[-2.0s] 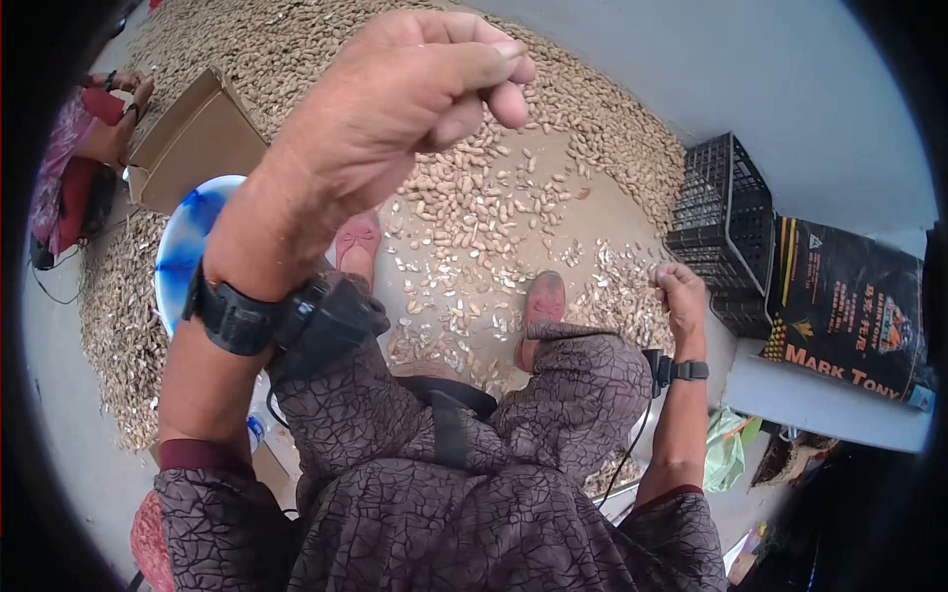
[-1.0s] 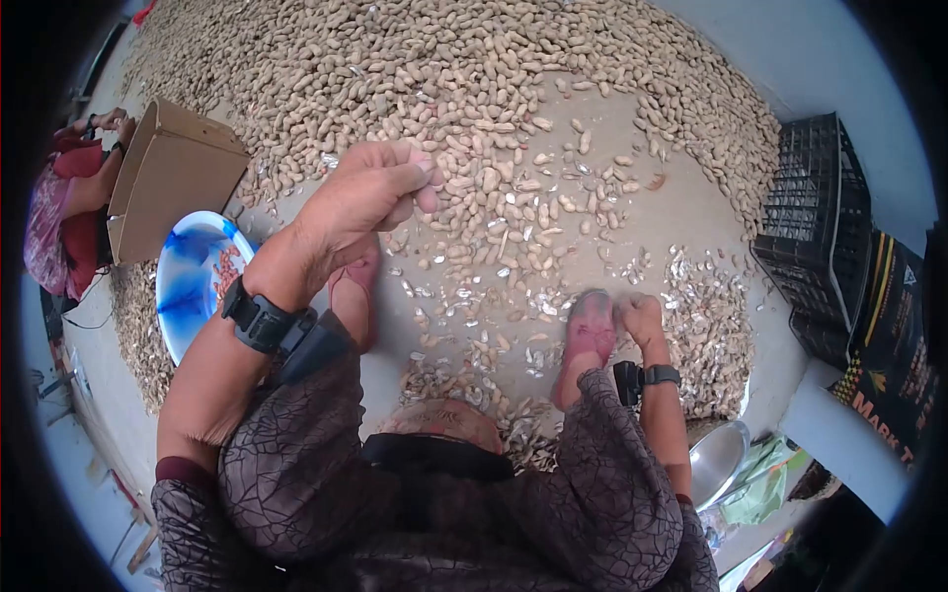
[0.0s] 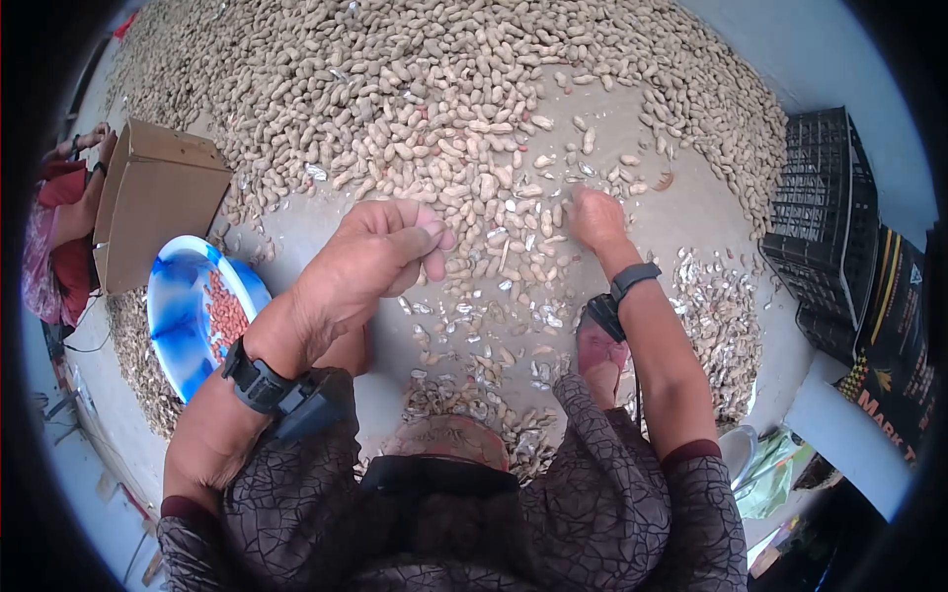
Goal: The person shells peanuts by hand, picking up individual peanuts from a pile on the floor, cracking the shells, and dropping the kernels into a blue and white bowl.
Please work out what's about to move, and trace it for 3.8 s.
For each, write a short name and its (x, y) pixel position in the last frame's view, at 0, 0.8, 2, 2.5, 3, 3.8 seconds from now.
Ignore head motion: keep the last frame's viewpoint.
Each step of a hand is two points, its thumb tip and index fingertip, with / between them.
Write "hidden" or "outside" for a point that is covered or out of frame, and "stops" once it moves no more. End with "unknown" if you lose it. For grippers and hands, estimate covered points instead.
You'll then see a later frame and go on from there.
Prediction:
peanut in shell: hidden (572, 264) (518, 269) (559, 266) (606, 271) (583, 238)
left hand: (439, 231)/(447, 242) (478, 244)/(488, 260) (513, 270)/(527, 272) (554, 283)/(581, 268) (607, 320)/(614, 299) (580, 254)/(595, 249)
right hand: (573, 207)/(576, 200) (569, 250)/(568, 247) (528, 263)/(522, 252) (543, 281)/(524, 243) (583, 281)/(563, 248) (650, 225)/(631, 229)

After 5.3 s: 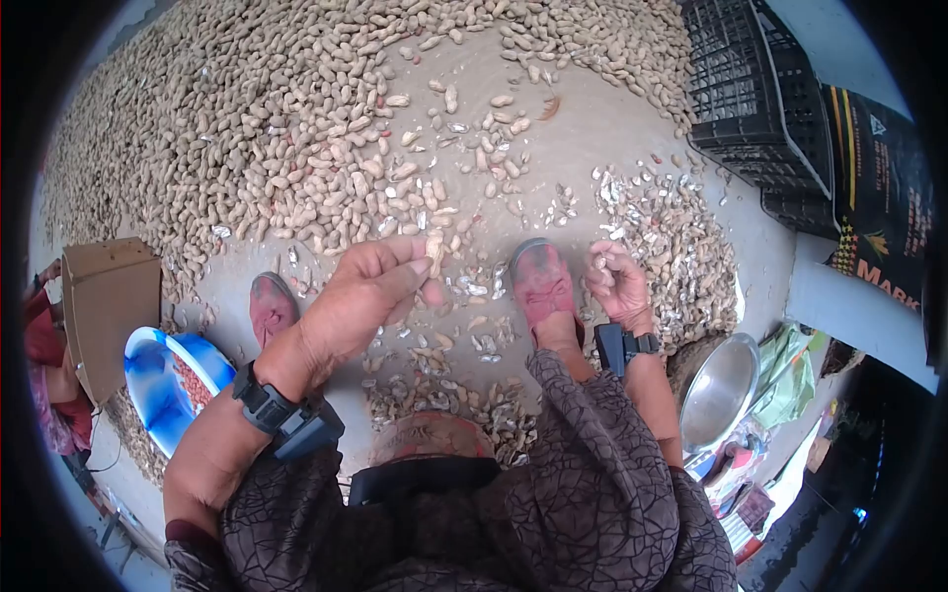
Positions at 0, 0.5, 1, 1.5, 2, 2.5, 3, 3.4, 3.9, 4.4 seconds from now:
peanut in shell: (434, 252) (481, 265) (482, 238) hidden hidden hidden hidden hidden hidden hidden
left hand: (427, 265)/(447, 265) (474, 275)/(495, 277) (469, 248)/(480, 269) (394, 226)/(410, 247) (364, 228)/(381, 246) (354, 239)/(372, 257) (311, 214)/(334, 234) unknown
right hand: (609, 254)/(598, 253) (545, 240)/(526, 256) (488, 253)/(469, 241) (567, 255)/(568, 258) (584, 234)/(579, 244) (596, 242)/(590, 243) (623, 251)/(617, 254) (666, 327)/(659, 314) (643, 286)/(636, 288) (607, 271)/(600, 264)

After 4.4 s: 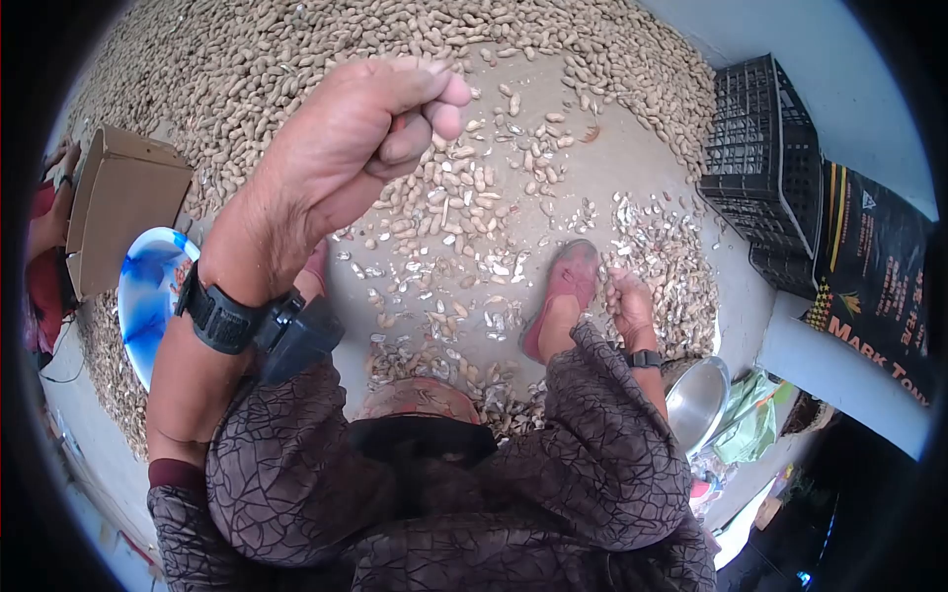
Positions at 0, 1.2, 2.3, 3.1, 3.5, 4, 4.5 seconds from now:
left hand: (443, 66)/(463, 95) (463, 147)/(470, 174) (415, 131)/(429, 151) (390, 109)/(405, 132) (435, 5)/(481, 36) unknown
right hand: (614, 277)/(609, 270) (570, 283)/(568, 278) (572, 285)/(566, 280) (569, 281)/(563, 279) (664, 233)/(662, 228) (829, 534)/(872, 463) unknown

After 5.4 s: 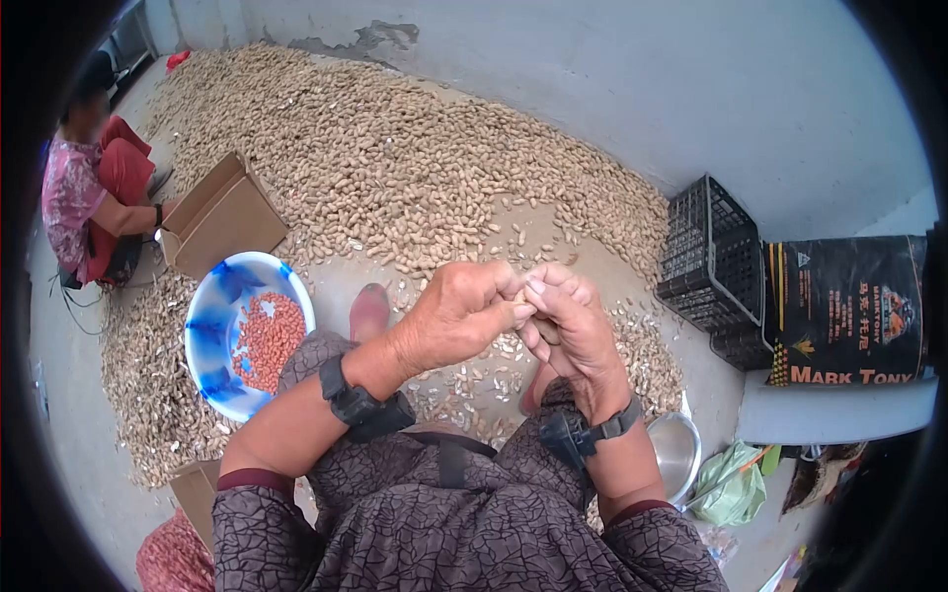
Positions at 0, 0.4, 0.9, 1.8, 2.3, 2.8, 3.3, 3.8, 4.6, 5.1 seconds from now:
peanut in shell: hidden hidden hidden hidden hidden (528, 274) (538, 280) (531, 276) (520, 289) (509, 283)
left hand: (531, 309)/(517, 310) (511, 278)/(506, 285) (487, 287)/(494, 315) (472, 251)/(483, 278) (541, 298)/(541, 296) (522, 281)/(532, 274) (529, 283)/(538, 268) (528, 281)/(530, 282) (516, 292)/(515, 296) (502, 272)/(511, 292)
right hand: (535, 282)/(522, 289) (524, 278)/(511, 279) (533, 283)/(529, 286) (531, 293)/(511, 299) (541, 264)/(508, 277) (535, 280)/(532, 265) (553, 272)/(532, 282) (543, 284)/(542, 273) (529, 294)/(524, 289) (513, 298)/(515, 276)

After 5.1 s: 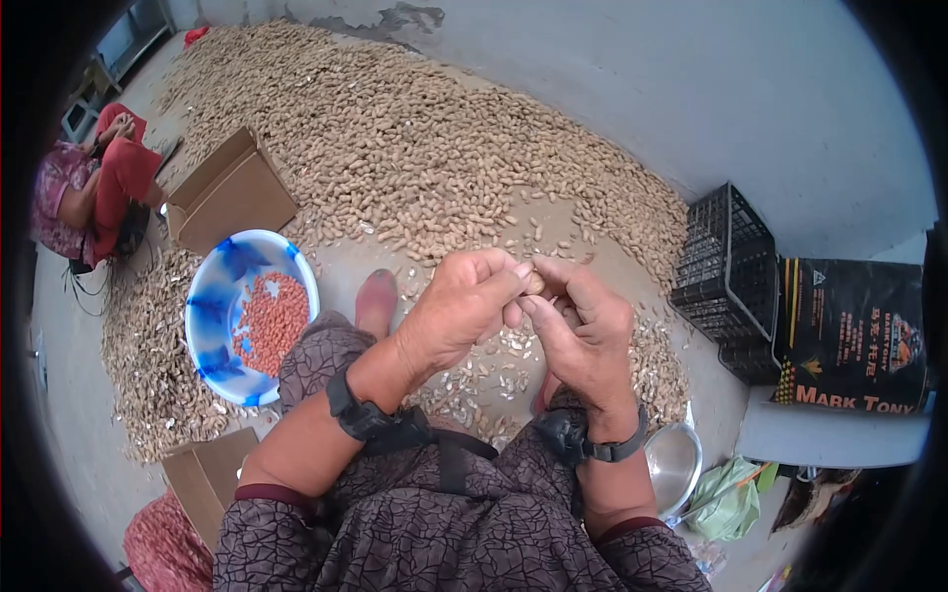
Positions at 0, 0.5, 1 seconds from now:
peanut in shell: (532, 283) (547, 293) (545, 311)
left hand: (525, 270)/(533, 292) (543, 292)/(549, 302) (536, 315)/(533, 316)
right hand: (535, 299)/(539, 276) (545, 304)/(559, 281) (545, 323)/(551, 303)

